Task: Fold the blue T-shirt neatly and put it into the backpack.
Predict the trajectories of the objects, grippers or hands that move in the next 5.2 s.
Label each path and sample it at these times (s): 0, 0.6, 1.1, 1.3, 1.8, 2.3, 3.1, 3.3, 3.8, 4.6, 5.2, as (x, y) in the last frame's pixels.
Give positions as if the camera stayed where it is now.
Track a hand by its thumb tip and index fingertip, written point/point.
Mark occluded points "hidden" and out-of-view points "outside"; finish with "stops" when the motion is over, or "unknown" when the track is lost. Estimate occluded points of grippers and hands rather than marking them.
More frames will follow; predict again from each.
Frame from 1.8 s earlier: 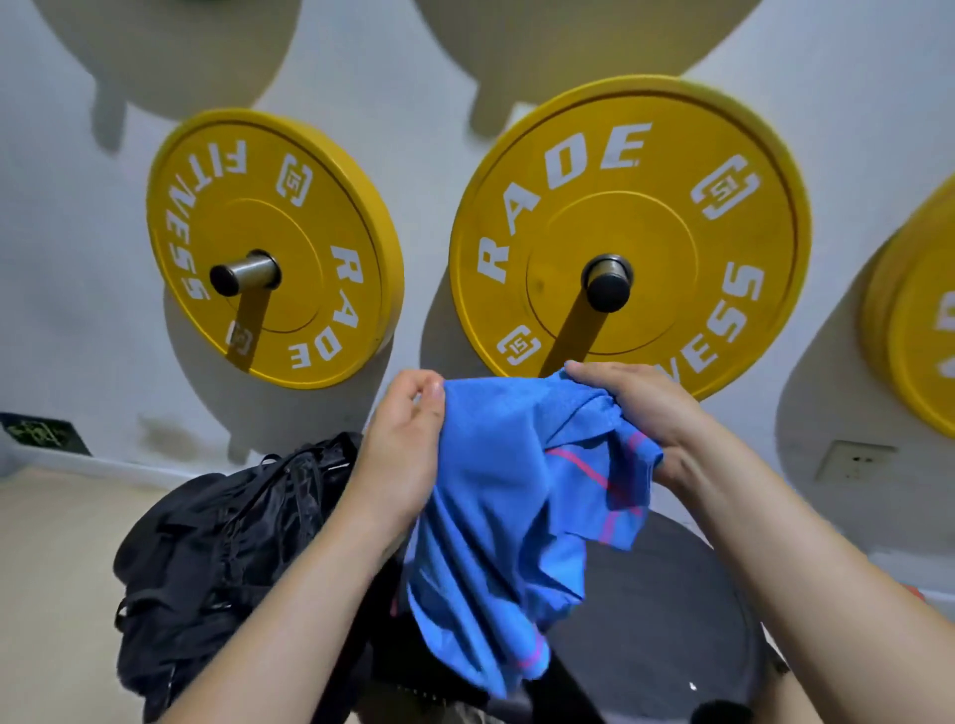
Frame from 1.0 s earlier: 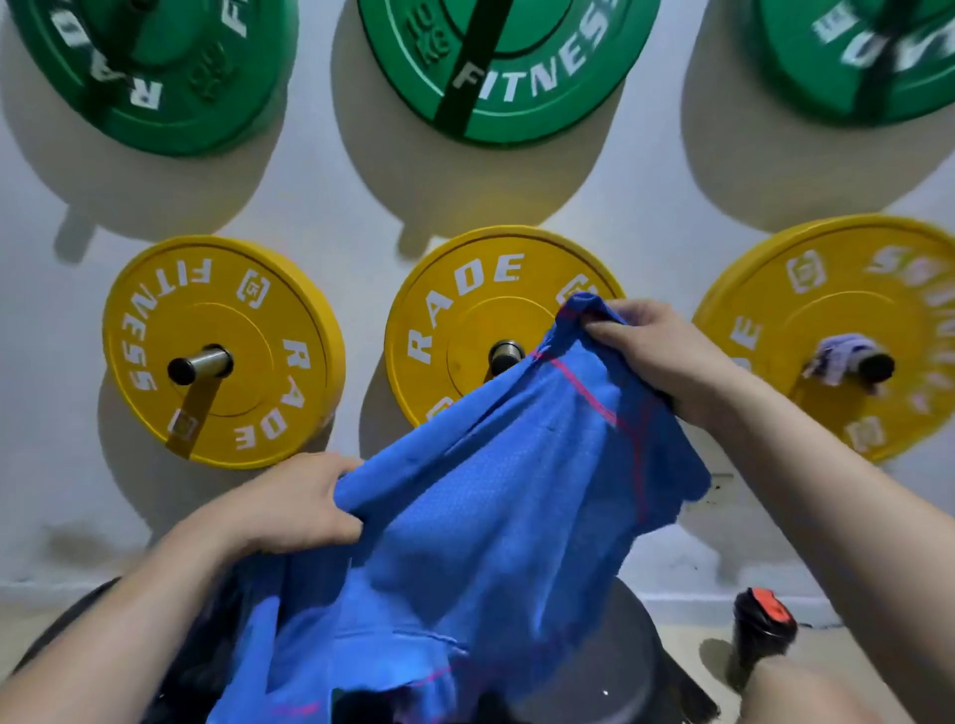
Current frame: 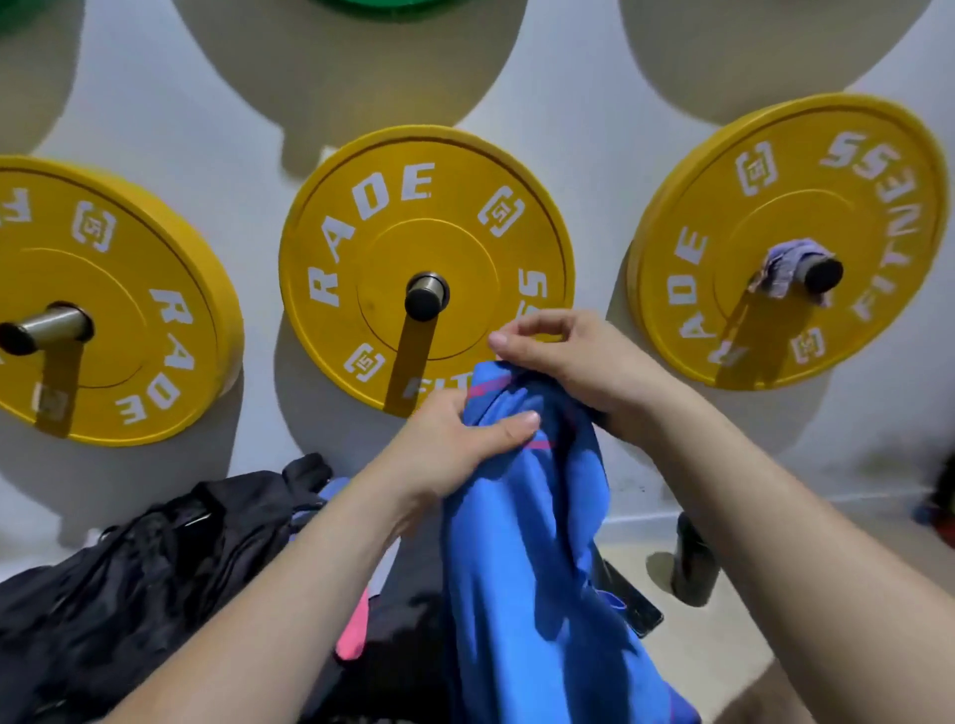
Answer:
blue T-shirt with pink seams: (530, 575) (431, 534) (468, 618) (460, 604) (403, 643) (583, 681) (550, 600) (510, 509) (479, 548) (482, 567) (488, 580)
left hand: (533, 424)/(535, 413) (365, 386)/(393, 384) (422, 396)/(432, 423) (343, 352)/(359, 388) (405, 396)/(435, 424) (510, 643)/(535, 593) (268, 473)/(307, 453) (355, 374)/(330, 408) (402, 478)/(390, 482) (410, 478)/(401, 477) (516, 572)/(519, 548)
right hand: (482, 333)/(486, 346) (502, 436)/(489, 441) (447, 454)/(422, 454) (545, 595)/(517, 570) (489, 412)/(497, 440) (513, 483)/(506, 479) (709, 286)/(708, 341) (589, 328)/(618, 369) (533, 460)/(553, 476) (536, 479)/(548, 473) (602, 492)/(604, 490)

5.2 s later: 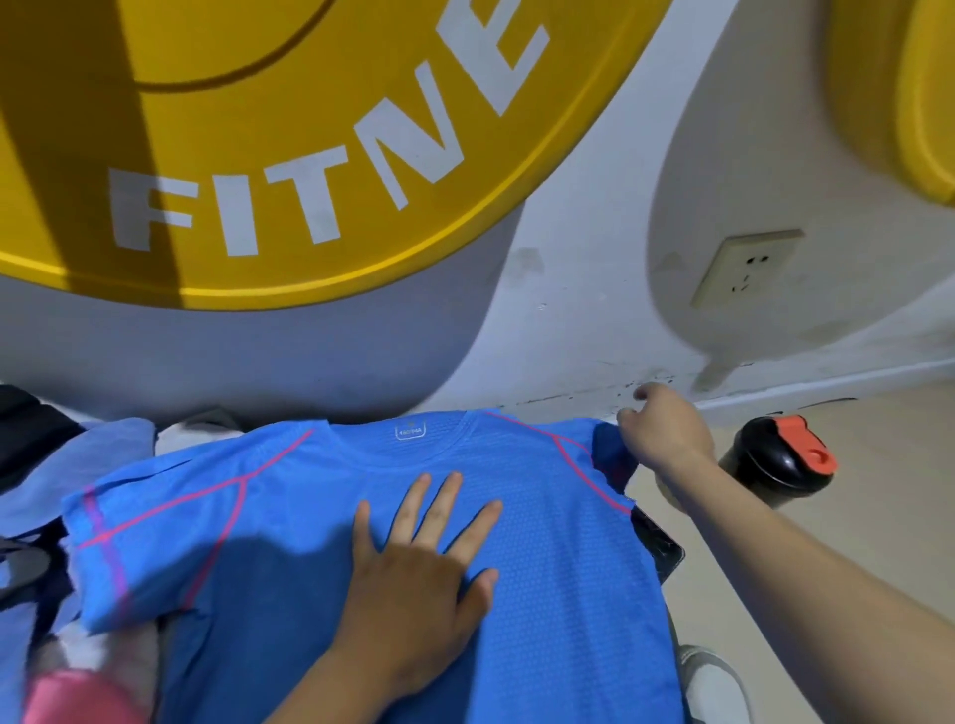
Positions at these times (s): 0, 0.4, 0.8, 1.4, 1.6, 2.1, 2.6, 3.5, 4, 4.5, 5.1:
blue T-shirt with pink seams: (433, 597) (394, 633) (413, 623) (415, 645) (415, 645) outside outside outside (408, 598) (418, 599) (412, 604)
left hand: (487, 594)/(487, 531) (269, 521)/(292, 452) (139, 499)/(112, 512) (202, 543)/(225, 518) (225, 587)/(245, 517) outside outside (504, 667)/(527, 650) (628, 512)/(623, 498) (637, 458)/(626, 456) (536, 495)/(534, 511)
right hand: (632, 411)/(630, 400) (386, 500)/(376, 466) (317, 577)/(329, 539) (296, 576)/(308, 531) (307, 569)/(308, 506) (657, 678)/(725, 596) outside (686, 538)/(680, 567) (574, 454)/(584, 467) (615, 408)/(611, 392) (536, 387)/(539, 371)

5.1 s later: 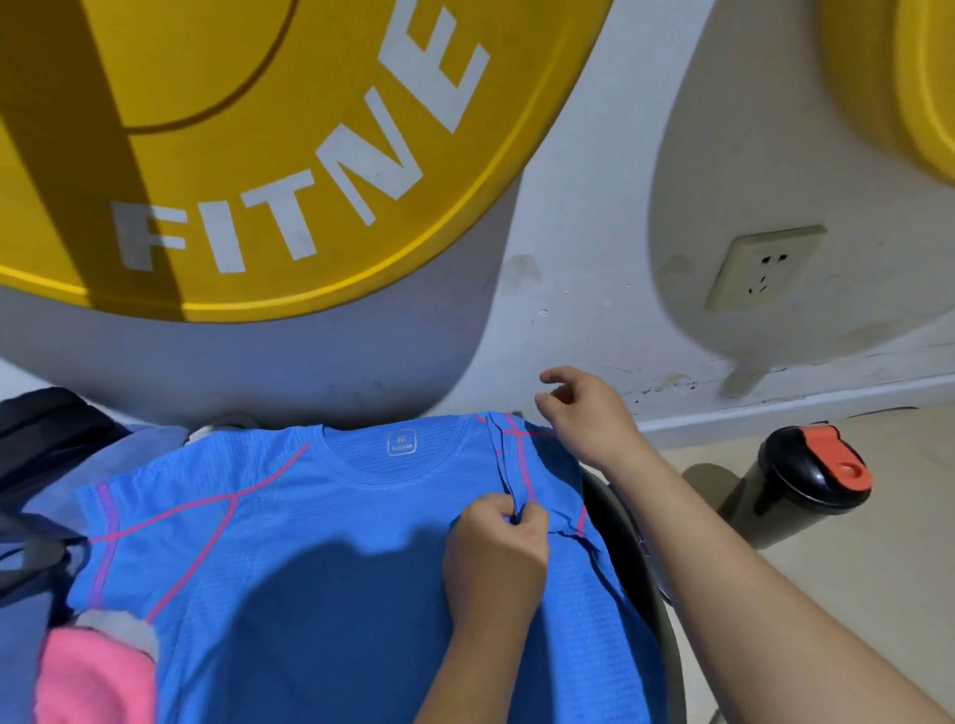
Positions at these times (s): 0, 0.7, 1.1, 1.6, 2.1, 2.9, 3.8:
blue T-shirt with pink seams: (403, 605) (409, 603) (417, 607) (394, 598) (381, 603) (402, 596) (408, 607)
left hand: (529, 503)/(525, 518) (593, 558)/(573, 514) (98, 526)/(142, 481) (114, 544)/(95, 500) (190, 518)/(204, 469) (196, 586)/(237, 519) (274, 528)/(281, 483)
right hand: (537, 393)/(543, 377) (563, 409)/(577, 371) (277, 465)/(285, 421) (88, 600)/(159, 574) (190, 465)/(183, 497) (272, 432)/(271, 443) (441, 442)/(485, 393)

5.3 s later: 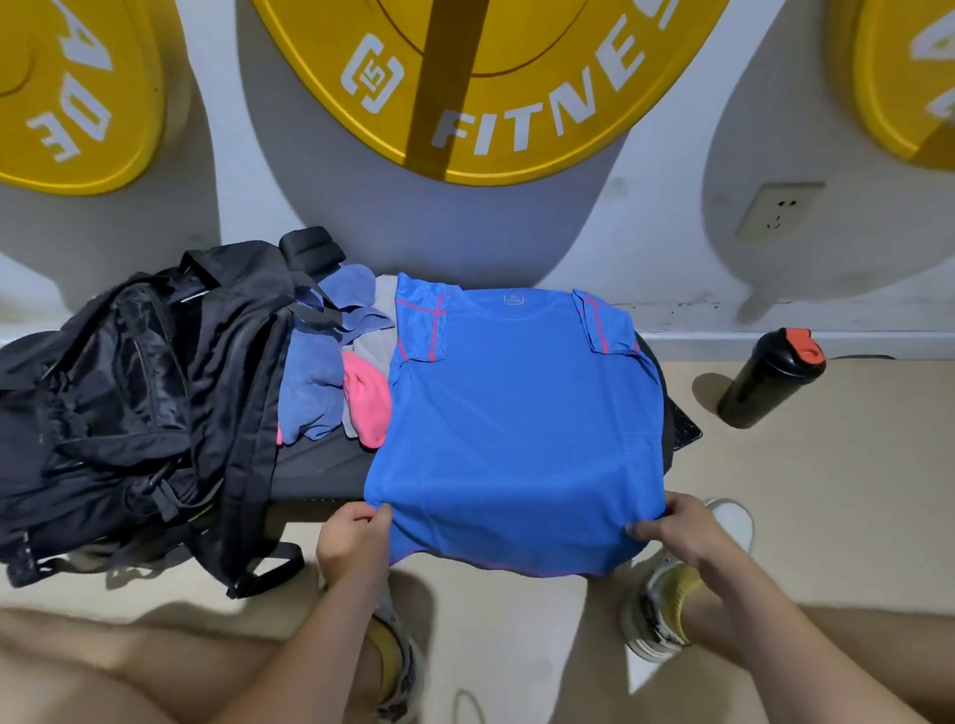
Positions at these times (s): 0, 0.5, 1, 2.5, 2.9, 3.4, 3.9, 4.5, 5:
blue T-shirt with pink seams: (515, 433) (522, 461) (530, 456) (517, 383) (517, 374) (524, 383) (520, 380) (521, 392) (512, 396)
left hand: (379, 502)/(380, 522) (439, 607)/(426, 588) (393, 504)/(380, 509) (371, 274)/(365, 313) (402, 284)/(391, 313) (437, 336)/(436, 324) (392, 437)/(385, 448) (389, 435)/(368, 441) (596, 497)/(590, 428)
right hand: (627, 532)/(632, 513) (652, 583)/(652, 562) (704, 496)/(734, 496) (722, 283)/(711, 295) (640, 296)/(644, 312) (664, 349)/(667, 374) (648, 447)/(649, 454) (658, 438)/(656, 449) (654, 426)/(658, 448)

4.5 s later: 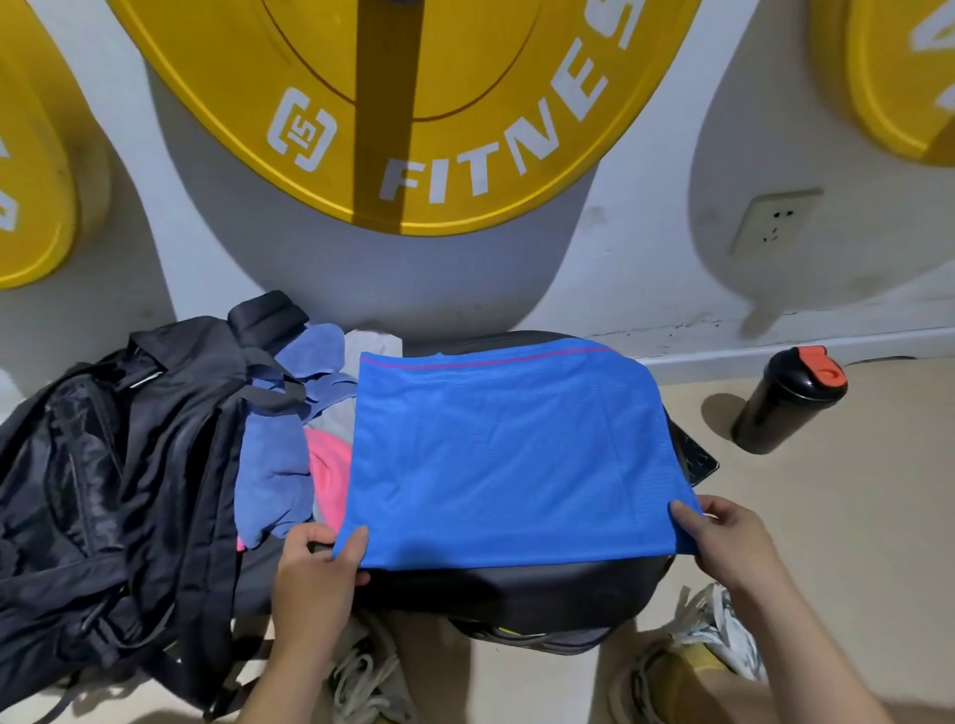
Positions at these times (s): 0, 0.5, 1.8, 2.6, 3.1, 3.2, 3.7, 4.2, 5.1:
blue T-shirt with pink seams: (510, 460) (501, 461) (470, 467) (459, 456) (601, 462) (625, 483) (509, 457) stops
left hand: (362, 530)/(338, 541) (609, 583)/(593, 496) (560, 436)/(567, 418) (556, 414)/(563, 403) (445, 319)/(427, 257) (400, 210)/(413, 159) (448, 333)/(440, 327) (426, 329)/(423, 300) (423, 539)/(417, 511)
right hand: (672, 500)/(671, 512) (666, 486)/(673, 512) (616, 442)/(613, 425) (631, 394)/(629, 397) (711, 254)/(682, 268) (678, 179)/(634, 184) (532, 339)/(532, 327) (566, 308)/(587, 308) (608, 490)/(657, 479)

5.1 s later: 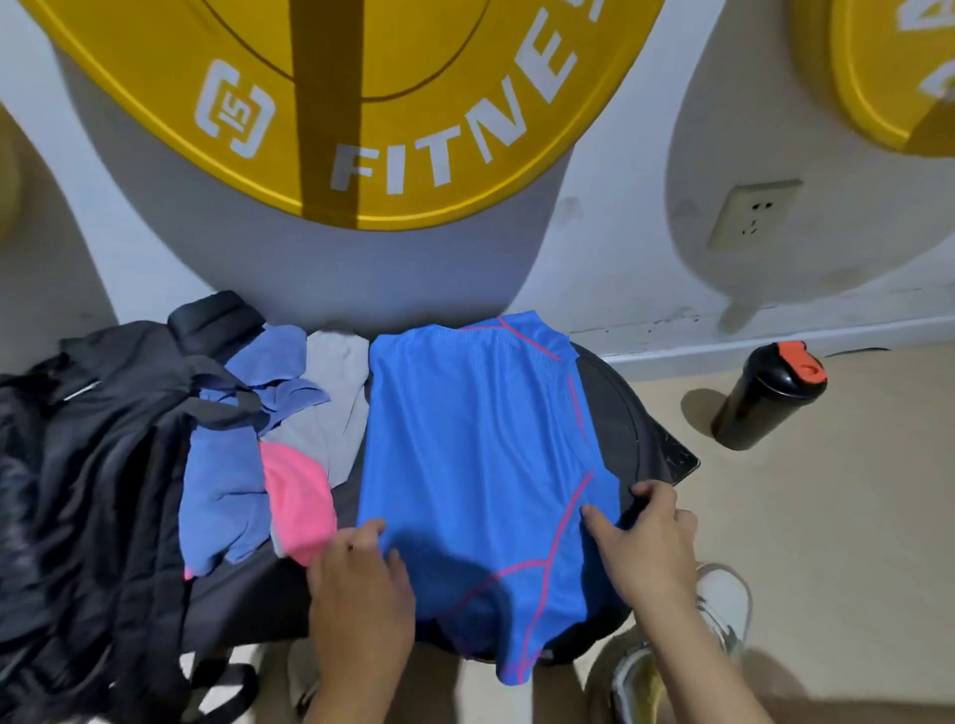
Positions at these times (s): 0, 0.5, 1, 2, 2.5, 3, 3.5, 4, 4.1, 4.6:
blue T-shirt with pink seams: (480, 470) (481, 471) (485, 466) (478, 451) (477, 458) (487, 464) (497, 465) (498, 453) (496, 451) (504, 451)
left hand: (387, 563)/(380, 532) (353, 568)/(354, 583) (403, 598)/(364, 572) (441, 600)/(434, 602) (407, 620)/(413, 624) (402, 613)/(402, 558) (360, 607)/(385, 594) (380, 527)/(371, 564) (371, 453)/(385, 472) (367, 377)/(359, 398)
right hand: (584, 504)/(635, 489) (596, 542)/(607, 570) (579, 582)/(612, 529) (590, 544)/(587, 534) (551, 568)/(604, 589) (562, 575)/(616, 574) (617, 590)/(624, 585) (646, 471)/(631, 470) (613, 406)/(601, 414) (548, 331)/(560, 346)

